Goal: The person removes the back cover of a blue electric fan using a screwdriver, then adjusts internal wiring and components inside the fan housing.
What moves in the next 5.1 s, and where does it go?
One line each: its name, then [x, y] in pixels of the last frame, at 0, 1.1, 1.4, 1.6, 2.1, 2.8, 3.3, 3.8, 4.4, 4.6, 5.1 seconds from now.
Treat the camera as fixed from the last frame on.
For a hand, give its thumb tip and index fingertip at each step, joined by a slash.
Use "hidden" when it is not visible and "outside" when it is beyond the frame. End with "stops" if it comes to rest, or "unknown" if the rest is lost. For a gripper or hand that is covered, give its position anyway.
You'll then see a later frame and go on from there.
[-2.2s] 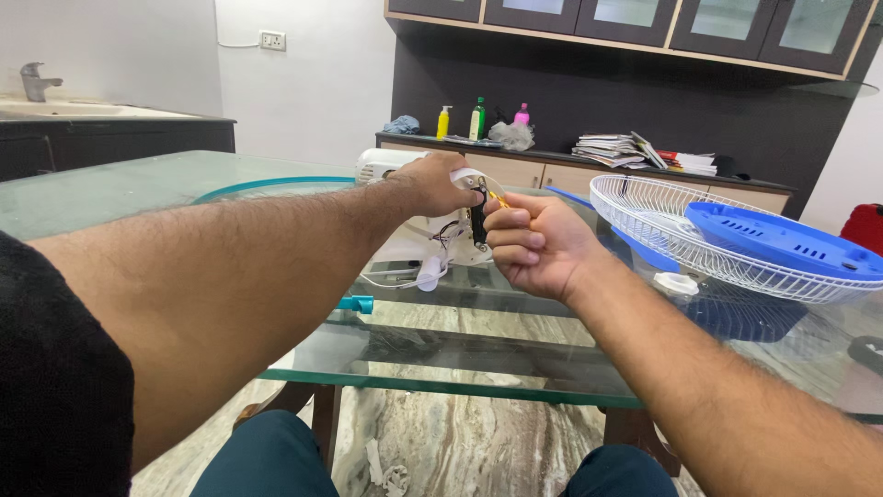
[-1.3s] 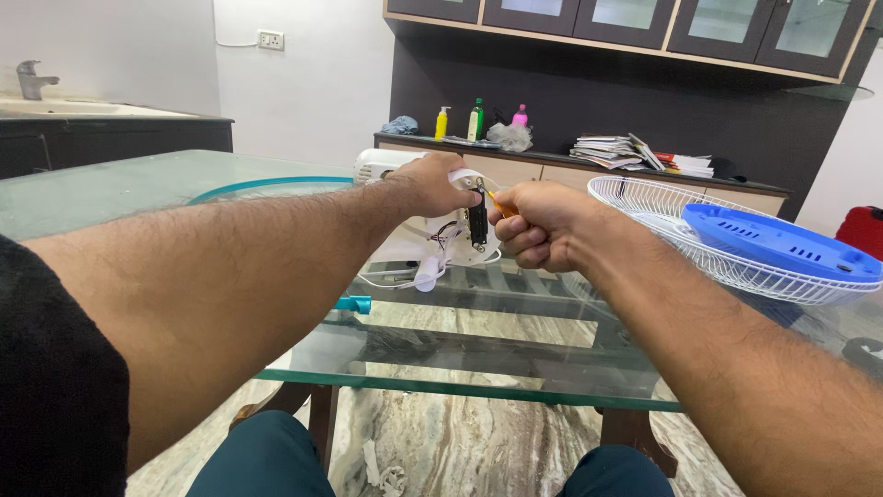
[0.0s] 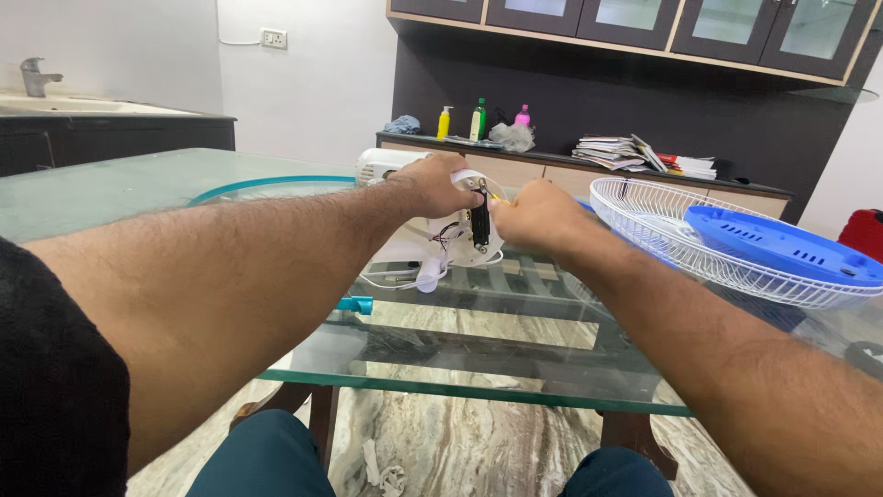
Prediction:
right hand: [495, 207]/[513, 232] [504, 207]/[487, 220] [495, 208]/[499, 238] [490, 212]/[517, 222] [494, 197]/[504, 236] [506, 197]/[499, 205] [497, 202]/[502, 225] [499, 201]/[523, 219] [512, 199]/[492, 208] [510, 199]/[492, 215] [492, 209]/[515, 221]

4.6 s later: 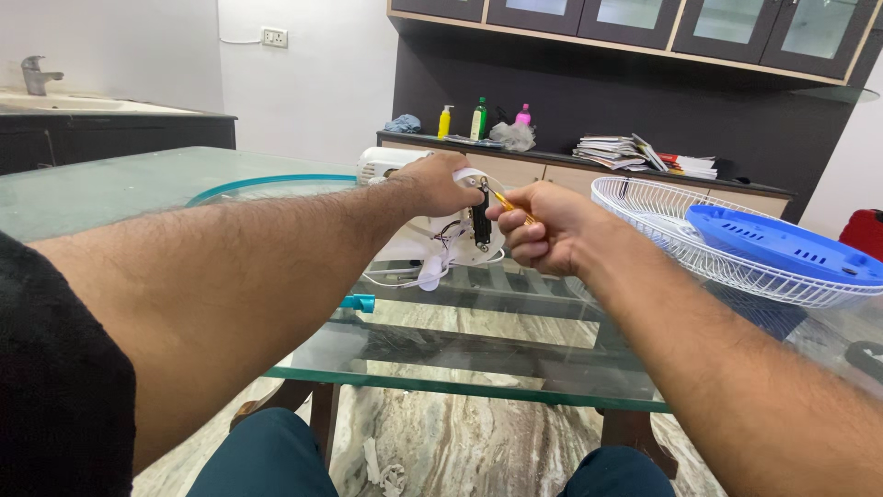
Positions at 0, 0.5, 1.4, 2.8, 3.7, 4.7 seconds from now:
right hand: [511, 197]/[493, 213] [494, 207]/[516, 220] [518, 204]/[502, 222] [528, 201]/[507, 216] [509, 201]/[511, 210] [505, 206]/[513, 203]

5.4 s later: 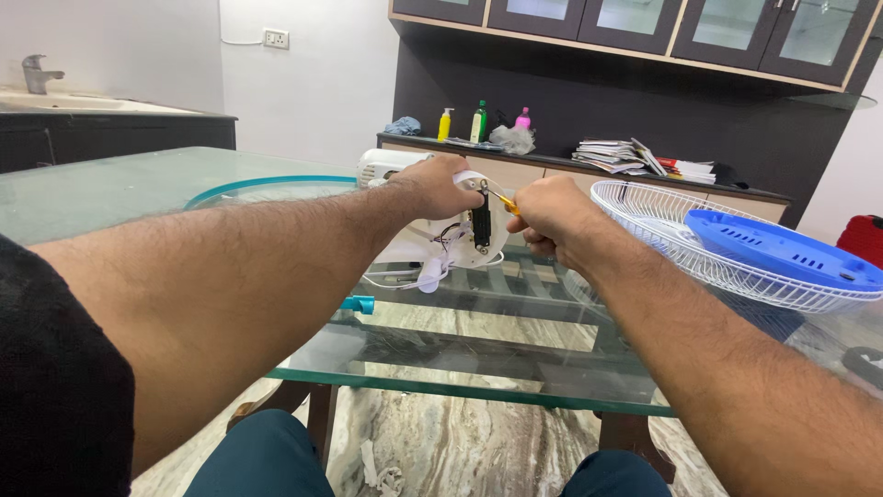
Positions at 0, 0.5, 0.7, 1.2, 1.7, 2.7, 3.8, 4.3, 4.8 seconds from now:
yellow-handled screwdriver: [510, 206] [512, 209] [504, 199] [509, 203] [509, 204] [512, 216] [506, 223] [508, 189] [515, 186]
right hand: [523, 202]/[514, 218] [512, 204]/[509, 212] [503, 205]/[507, 202] [514, 194]/[510, 204] [510, 198]/[508, 198] [513, 201]/[503, 214] [490, 226]/[495, 238] [489, 185]/[489, 206] [487, 187]/[491, 196]

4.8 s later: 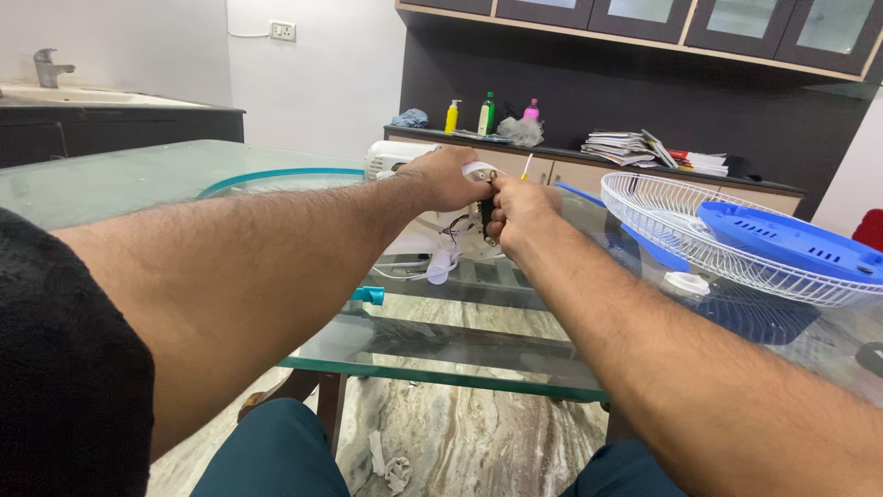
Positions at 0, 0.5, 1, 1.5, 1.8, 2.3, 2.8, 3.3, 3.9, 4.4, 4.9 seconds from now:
yellow-handled screwdriver: [524, 177] [527, 183] [576, 240] [610, 234] [588, 229] [541, 222] [537, 231] [519, 254] [519, 251] [520, 256] [513, 253]
right hand: [495, 179]/[500, 188] [494, 181]/[500, 192] [551, 252]/[554, 256] [588, 231]/[579, 239] [570, 220]/[561, 236] [540, 229]/[534, 231] [539, 236]/[539, 236] [522, 259]/[534, 271] [526, 260]/[536, 268] [522, 267]/[536, 270] [518, 264]/[530, 273]

